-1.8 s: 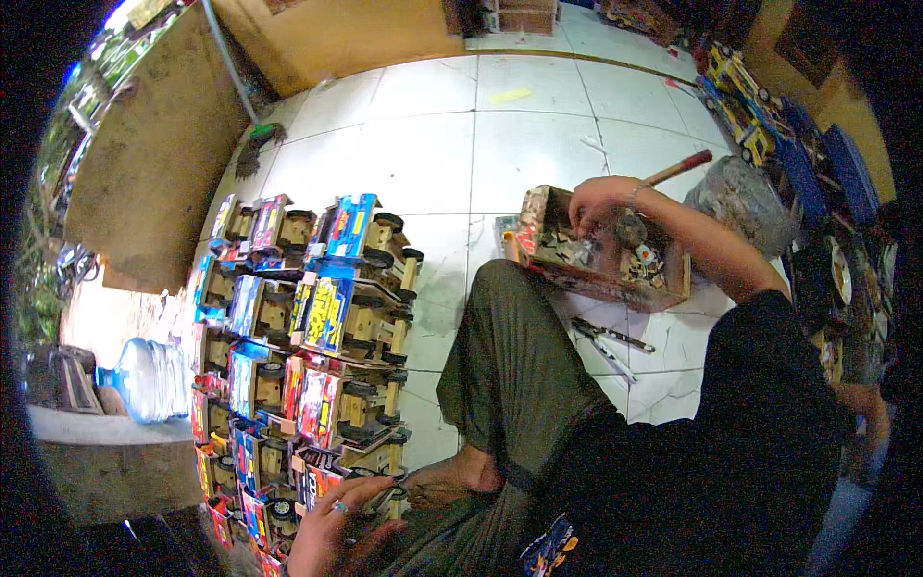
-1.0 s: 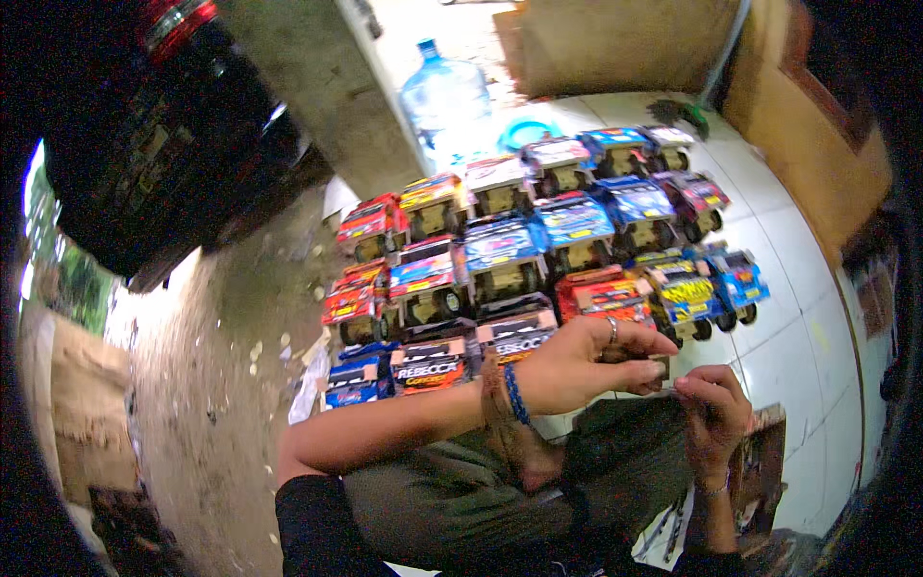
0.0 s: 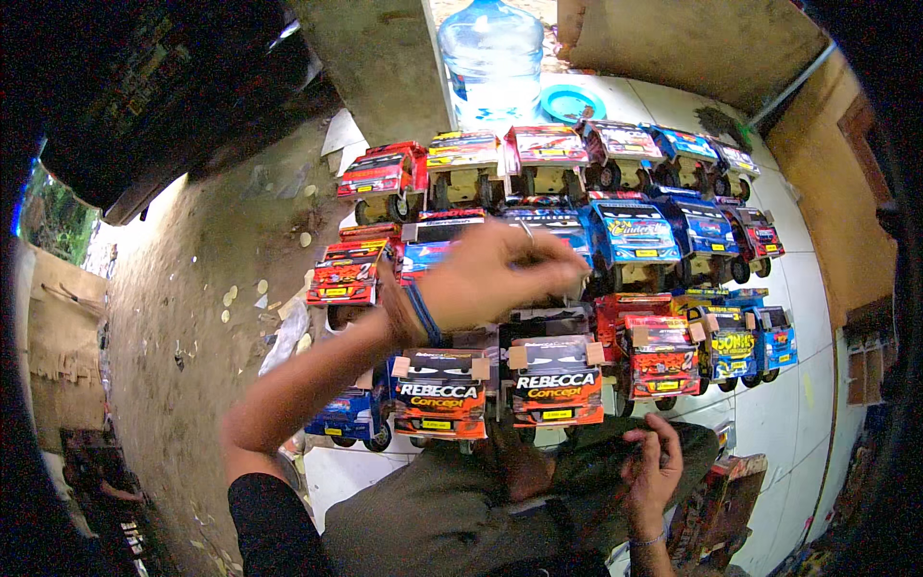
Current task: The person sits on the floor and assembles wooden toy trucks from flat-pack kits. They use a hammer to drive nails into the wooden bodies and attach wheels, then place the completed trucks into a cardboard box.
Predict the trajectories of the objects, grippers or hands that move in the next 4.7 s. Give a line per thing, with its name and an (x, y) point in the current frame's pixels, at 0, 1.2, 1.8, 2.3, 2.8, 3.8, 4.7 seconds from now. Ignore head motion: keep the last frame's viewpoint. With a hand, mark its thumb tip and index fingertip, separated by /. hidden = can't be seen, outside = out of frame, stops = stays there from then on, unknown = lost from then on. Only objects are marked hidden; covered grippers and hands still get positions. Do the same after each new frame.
wooden-handled hammer: hidden (627, 250) (597, 240) (583, 255) (755, 436) outside outside
small wooden mirror tab: (578, 283) (514, 218) (518, 218) (518, 217) hidden hidden hidden
left hand: (567, 281)/(572, 270) (519, 212)/(519, 208) (517, 212)/(522, 207) (515, 213)/(519, 206) (494, 169)/(487, 171) (613, 485)/(637, 471) (584, 494)/(618, 479)
right hand: (649, 434)/(648, 419) (654, 313)/(657, 249) (634, 297)/(606, 237) (626, 298)/(603, 242) (742, 437)/(776, 367) (692, 544)/(691, 546) (702, 574)/(711, 568)

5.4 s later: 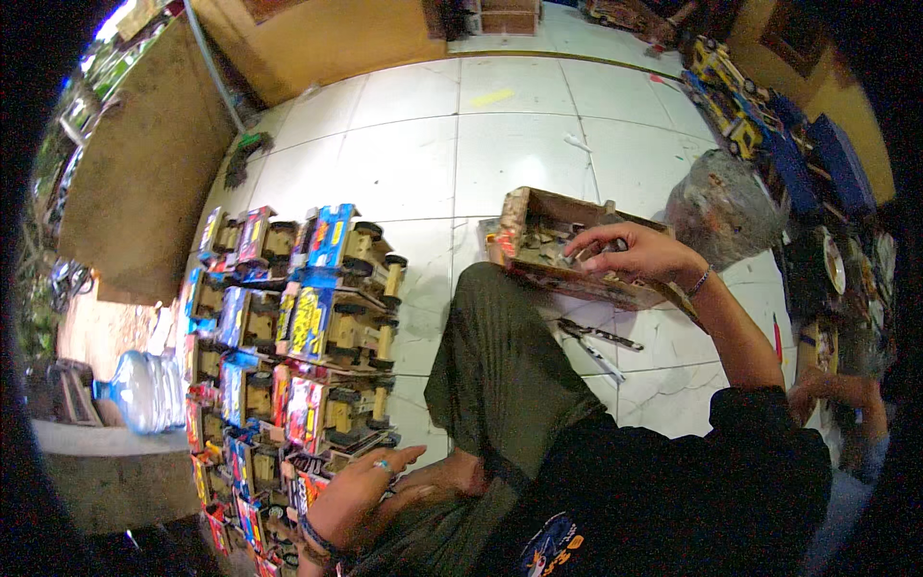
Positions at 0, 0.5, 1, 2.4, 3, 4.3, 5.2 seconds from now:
wooden-handled hammer: (649, 274) (502, 393) (710, 296) (616, 177) hidden (250, 496) (250, 541)
left hand: (422, 489)/(418, 450) (422, 477)/(410, 431) (436, 501)/(431, 470) (422, 494)/(418, 458) (303, 457)/(300, 430) (254, 545)/(255, 535) (255, 542)/(257, 535)
right hand: (588, 274)/(571, 260) (443, 435)/(432, 420) (661, 248)/(659, 235) (549, 233)/(542, 222) (366, 395)/(349, 390) (272, 510)/(250, 492) (261, 536)/(244, 534)

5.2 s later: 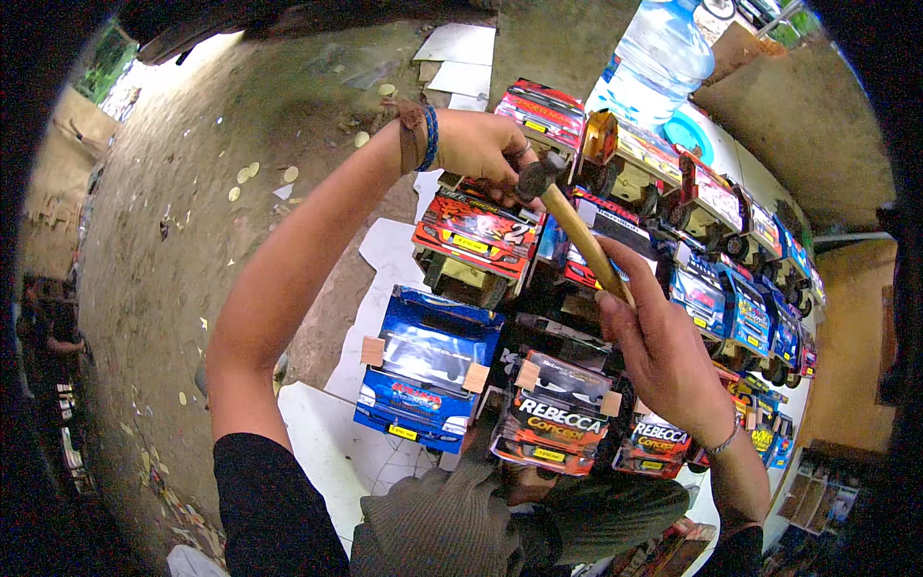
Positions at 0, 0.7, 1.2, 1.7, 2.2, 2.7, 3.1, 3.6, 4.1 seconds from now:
wooden-handled hammer: (588, 248) (561, 236) (556, 244) (549, 246) (796, 506) (688, 559) (658, 567) outside (727, 548)
left hand: (518, 194)/(527, 199) (509, 197)/(529, 200) (531, 208)/(531, 203) (530, 205)/(541, 203) (514, 203)/(527, 186) (466, 130)/(466, 128) (437, 137)/(451, 122) (557, 125)/(575, 106) (751, 506)/(766, 491)
right hand: (613, 305)/(606, 246) (596, 321)/(580, 243) (594, 321)/(574, 246) (589, 321)/(572, 240) (789, 491)/(824, 463) (704, 547)/(697, 552) (658, 539)/(658, 539) (693, 554)/(694, 556) (741, 511)/(755, 511)

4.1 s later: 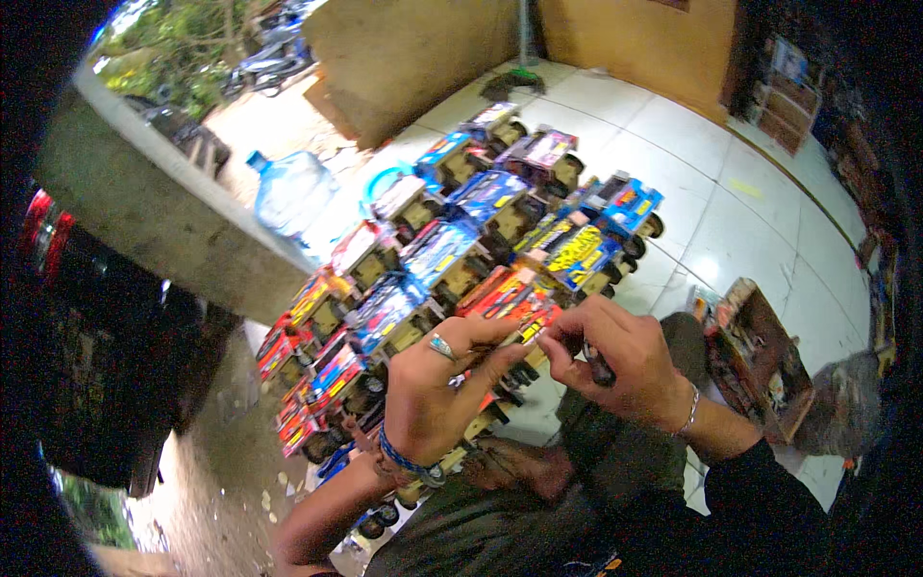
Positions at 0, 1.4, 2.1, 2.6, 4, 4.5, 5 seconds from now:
wooden-handled hammer: (603, 375) (639, 403) (400, 326) (349, 330) (356, 326) (355, 339) (751, 287)
small wooden mirror tab: (535, 338) (334, 345) (334, 344) (349, 337) (336, 343) hidden hidden
left hand: (515, 354)/(512, 327) (347, 334)/(356, 328) (347, 331)/(356, 323) (354, 334)/(360, 321) (350, 330)/(356, 321) (346, 332)/(353, 324) (323, 331)/(326, 332)
right hand: (552, 349)/(558, 333) (623, 428)/(605, 396) (432, 350)/(410, 321) (399, 339)/(345, 328) (405, 336)/(350, 328) (404, 343)/(355, 328) (731, 247)/(711, 224)

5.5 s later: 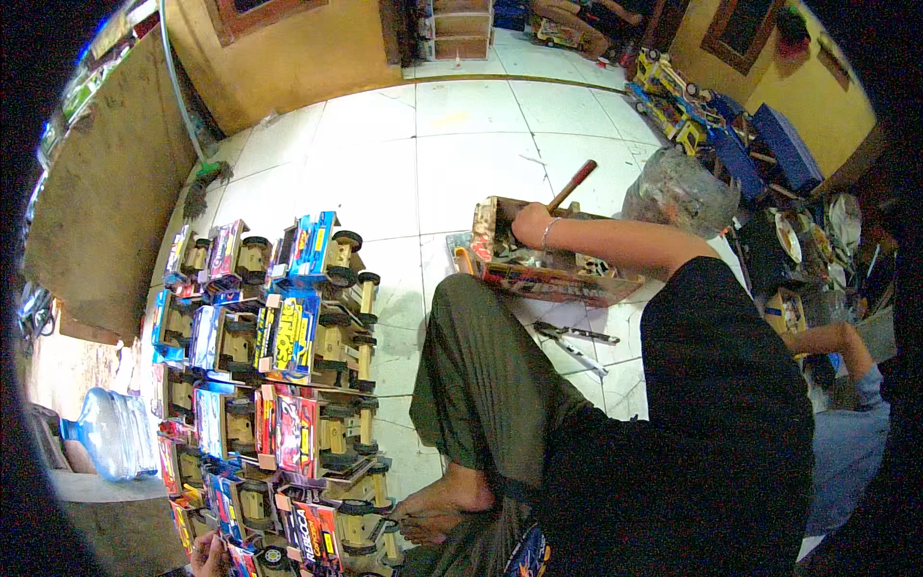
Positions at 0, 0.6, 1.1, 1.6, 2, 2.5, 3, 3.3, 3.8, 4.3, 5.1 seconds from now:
wooden-handled hammer: (560, 198) (590, 191) (386, 434) (324, 470) (340, 435) (464, 407) (477, 408) (258, 417) (219, 461) (219, 465) (208, 447)
small wooden mirror tab: hidden hidden (339, 487) (281, 507) (202, 485) (214, 455) (214, 452) stops
left hand: (215, 539)/(215, 533) (194, 543)/(191, 533) (363, 502)/(299, 467) (280, 521)/(279, 505) (198, 493)/(200, 481) (203, 455)/(209, 445) stops
right hand: (526, 237)/(529, 235) (535, 229)/(541, 218) (348, 470)/(346, 450) (310, 505)/(302, 490) (331, 467)/(317, 447) (454, 428)/(459, 420) (487, 432)/(459, 414) (307, 426)/(255, 401) (251, 453)/(209, 451) (249, 454)/(207, 455) (242, 443)/(203, 442)

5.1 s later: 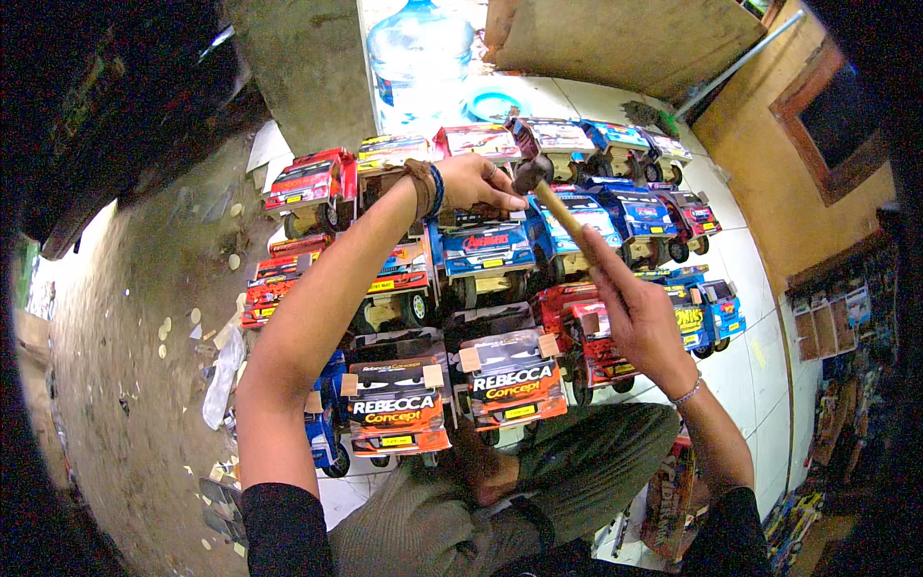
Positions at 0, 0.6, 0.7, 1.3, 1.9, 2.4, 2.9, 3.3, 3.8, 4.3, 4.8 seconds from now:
wooden-handled hammer: (577, 235) (581, 229) (577, 240) (768, 485) (741, 481) (693, 482) (709, 496) (739, 472) (715, 448) (689, 447) (664, 448)
small wooden mirror tab: hidden hidden hidden hidden hidden hidden hidden hidden (705, 420) (685, 419) (672, 392)
left hand: (515, 207)/(516, 205) (516, 209)/(516, 207) (520, 206)/(520, 206) (499, 200)/(493, 199) (463, 174)/(453, 179) (407, 192)/(413, 187) (420, 184)/(419, 182) (561, 218)/(577, 203) (697, 438)/(698, 421) (678, 427)/(680, 412) (663, 409)/(666, 391)
right hand: (595, 284)/(588, 232) (605, 281)/(596, 228) (609, 291)/(600, 241) (803, 525)/(827, 471) (743, 452)/(739, 460) (680, 442)/(681, 440) (687, 447)/(692, 443) (722, 457)/(729, 436) (698, 434)/(716, 403) (678, 430)/(676, 410) (672, 401)/(659, 402)

